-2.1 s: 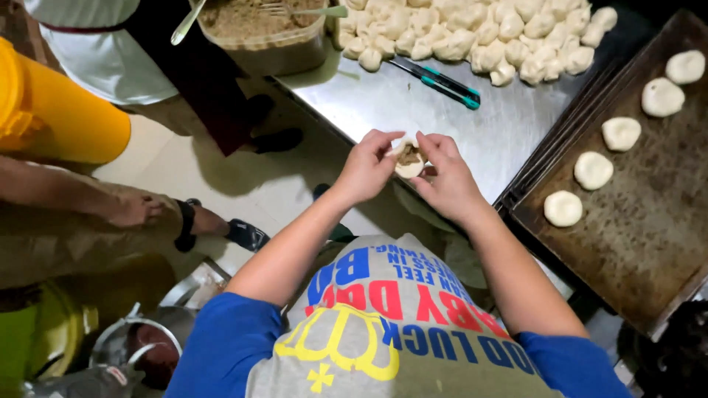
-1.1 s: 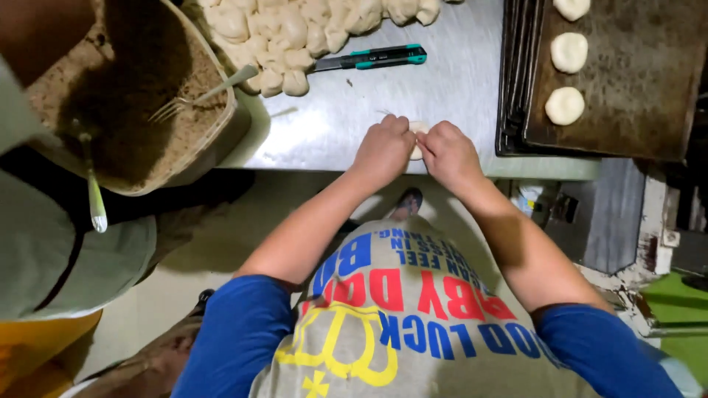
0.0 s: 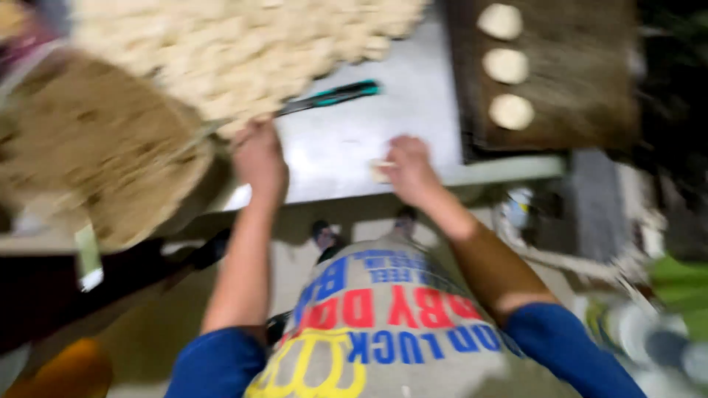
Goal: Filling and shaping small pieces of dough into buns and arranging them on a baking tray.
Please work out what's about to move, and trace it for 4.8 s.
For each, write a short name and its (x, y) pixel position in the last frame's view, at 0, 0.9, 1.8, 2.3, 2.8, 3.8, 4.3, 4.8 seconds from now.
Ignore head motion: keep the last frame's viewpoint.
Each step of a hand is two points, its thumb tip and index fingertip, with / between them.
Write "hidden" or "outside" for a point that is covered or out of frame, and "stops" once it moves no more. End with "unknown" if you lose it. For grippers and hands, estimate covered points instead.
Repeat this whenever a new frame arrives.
dough bun: (382, 170) (548, 113) (558, 109) stops
dough bun: hidden (345, 163) (377, 195) (321, 200) (169, 182) (160, 197) (159, 200) (304, 153)
left hand: (268, 132)/(268, 131) (359, 161)/(349, 159) (376, 200)/(372, 201) (345, 234)/(288, 208) (237, 278)/(158, 263) (175, 272)/(139, 263) (137, 235)/(123, 208) (287, 170)/(272, 149)
right hand: (380, 168)/(389, 160) (532, 151)/(548, 110) (395, 210)/(395, 207) (330, 195)/(329, 194) (161, 204)/(153, 194) (143, 214)/(163, 210) (97, 207)/(89, 224) (302, 138)/(292, 130)

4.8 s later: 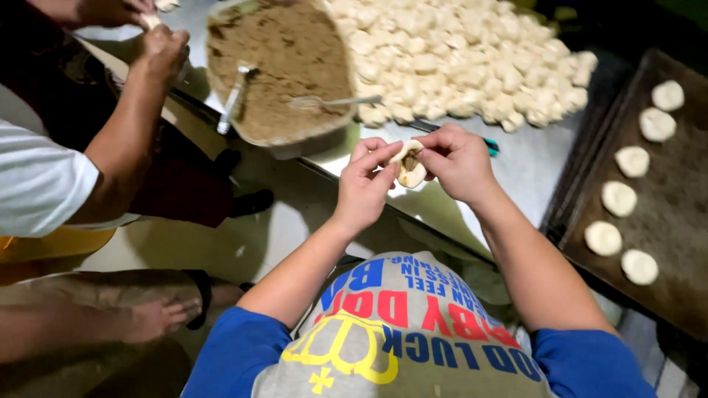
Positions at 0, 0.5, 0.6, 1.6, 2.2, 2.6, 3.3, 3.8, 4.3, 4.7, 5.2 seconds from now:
dough bun: (409, 164) (455, 210) (458, 215) (458, 211) (454, 215) (669, 233) (658, 224) stops
dough bun: hidden hidden hidden hidden hidden hidden (533, 195) (491, 187) (436, 171) (426, 176) (384, 228)
left hand: (396, 165)/(397, 143) (470, 236)/(472, 201) (472, 230)/(478, 212) (453, 208)/(461, 200) (465, 130)/(464, 116) (481, 90)/(476, 95) (544, 195)/(534, 187) (480, 168)/(483, 182) (413, 128)/(427, 159) (421, 163)/(417, 164) (414, 228)/(398, 197)
right hand: (420, 151)/(416, 140) (483, 220)/(480, 204) (479, 222)/(477, 211) (465, 213)/(466, 211) (460, 210)/(468, 205) (671, 236)/(681, 238) (527, 202)/(526, 187) (507, 166)/(496, 181) (508, 130)/(456, 154) (432, 182)/(431, 185) (386, 195)/(374, 196)

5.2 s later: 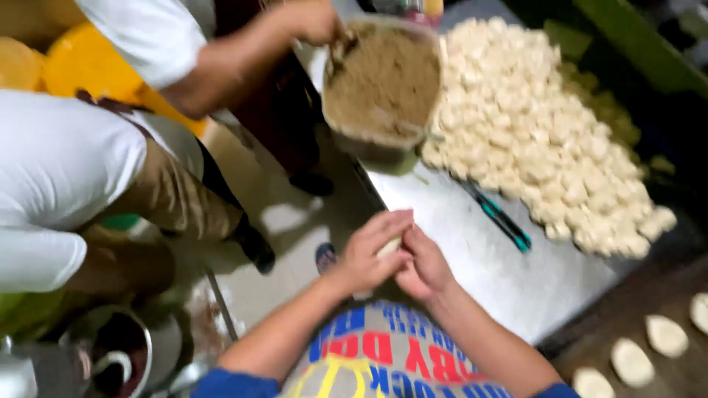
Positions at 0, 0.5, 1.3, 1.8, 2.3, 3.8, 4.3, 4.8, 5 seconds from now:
dough bun: (388, 247) (387, 127) (371, 138) (455, 230) (466, 265) (452, 267) (457, 261) (453, 268) (452, 267)
left hand: (410, 255)/(412, 223) (342, 222)/(339, 171) (346, 126)/(366, 118) (449, 231)/(448, 210) (459, 273)/(467, 253) (449, 263)/(449, 262) (441, 270)/(458, 260) (450, 267)/(449, 263) (450, 262)/(445, 261)
right hand: (407, 225)/(397, 221) (377, 119)/(384, 121) (363, 127)/(353, 113) (456, 228)/(462, 215) (484, 267)/(482, 258) (457, 268)/(461, 265) (433, 267)/(463, 257) (446, 265)/(454, 267) (451, 265)/(454, 271)

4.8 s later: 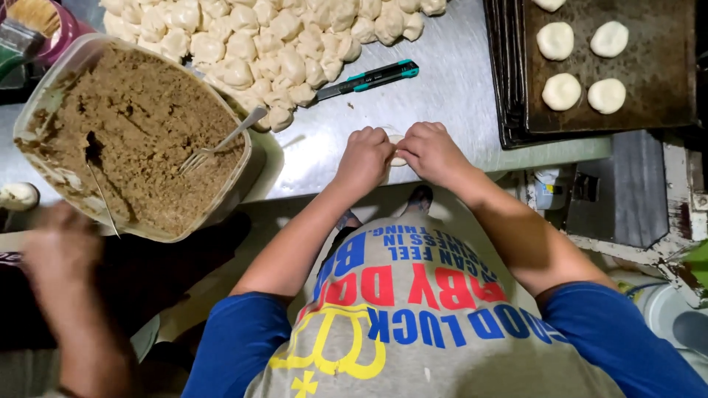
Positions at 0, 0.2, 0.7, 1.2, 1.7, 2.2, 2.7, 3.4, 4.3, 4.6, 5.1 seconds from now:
dough bun: (397, 149) (396, 150) (396, 149) (386, 146) (644, 26) outside stops
dough bun: hidden hidden hidden hidden hidden hidden outside (491, 106) (358, 152) (375, 168) (396, 164)
left hand: (397, 154)/(392, 152) (392, 151)/(388, 155) (396, 177)/(393, 143) (381, 164)/(371, 135) (407, 73)/(396, 40) (403, 31)/(388, 27) (468, 4)/(461, 6) (507, 117)/(471, 92) (363, 161)/(347, 141) (369, 167)/(342, 153) (388, 165)/(383, 158)
right hand: (393, 156)/(398, 149) (394, 151)/(401, 150) (390, 179)/(394, 143) (390, 145)/(393, 129) (675, 36)/outside (642, 50)/(645, 42) (649, 35)/(643, 29) (500, 118)/(489, 76) (383, 165)/(374, 143) (381, 161)/(376, 152) (399, 154)/(393, 146)

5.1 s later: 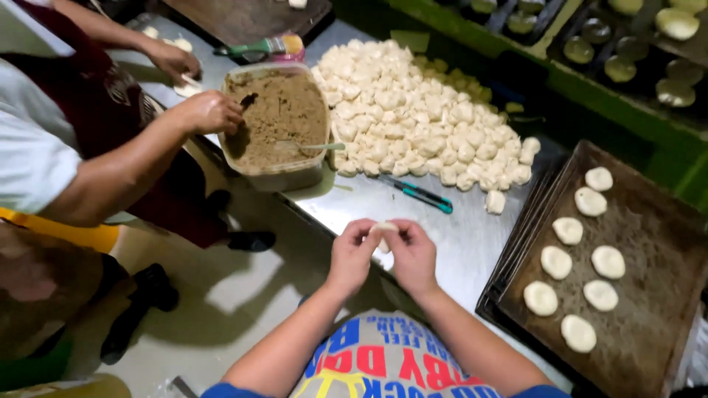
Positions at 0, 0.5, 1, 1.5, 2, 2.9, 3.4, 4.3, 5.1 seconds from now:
dough bun: (383, 233) (436, 237) (471, 226) (434, 231) (352, 233) (286, 146) (270, 147) (351, 191) (407, 248)
left hand: (378, 230)/(379, 225) (442, 238)/(445, 246) (454, 198)/(460, 218) (426, 207)/(422, 212) (323, 227)/(325, 200) (248, 211)/(240, 190) (249, 205)/(249, 190) (337, 189)/(343, 175) (391, 246)/(400, 231)
right hand: (389, 228)/(390, 221) (472, 205)/(437, 228) (532, 193)/(491, 210) (434, 233)/(437, 229) (374, 226)/(371, 226) (283, 152)/(290, 152) (270, 144)/(279, 153) (365, 198)/(357, 180) (423, 270)/(418, 227)

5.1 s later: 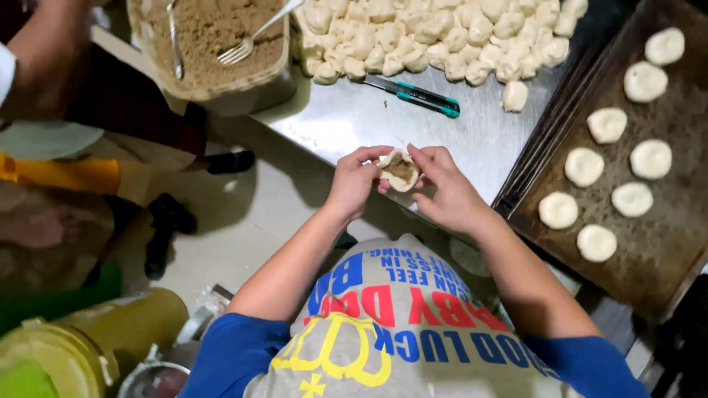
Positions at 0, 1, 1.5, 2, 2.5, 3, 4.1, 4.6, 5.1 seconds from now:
dough bun: (398, 170) (404, 173) (404, 168) (408, 162) (405, 166) outside (700, 126) hidden hidden
dough piece: (514, 96) (514, 96) (514, 96) (514, 96) (514, 96) (519, 90) (416, 136) (267, 122) (234, 58)
left hand: (379, 170)/(390, 150) (396, 171)/(396, 166) (399, 166)/(398, 168) (390, 179)/(403, 156) (405, 134)/(410, 118) (519, 111)/(524, 102) (396, 104)/(402, 109) (191, 136)/(190, 96) (200, 142)/(194, 120)
right hand: (418, 195)/(409, 145) (408, 176)/(411, 175) (401, 169)/(405, 167) (386, 180)/(407, 161) (397, 167)/(412, 160) outside (415, 157)/(413, 140) (287, 104)/(286, 109) (211, 54)/(217, 55)

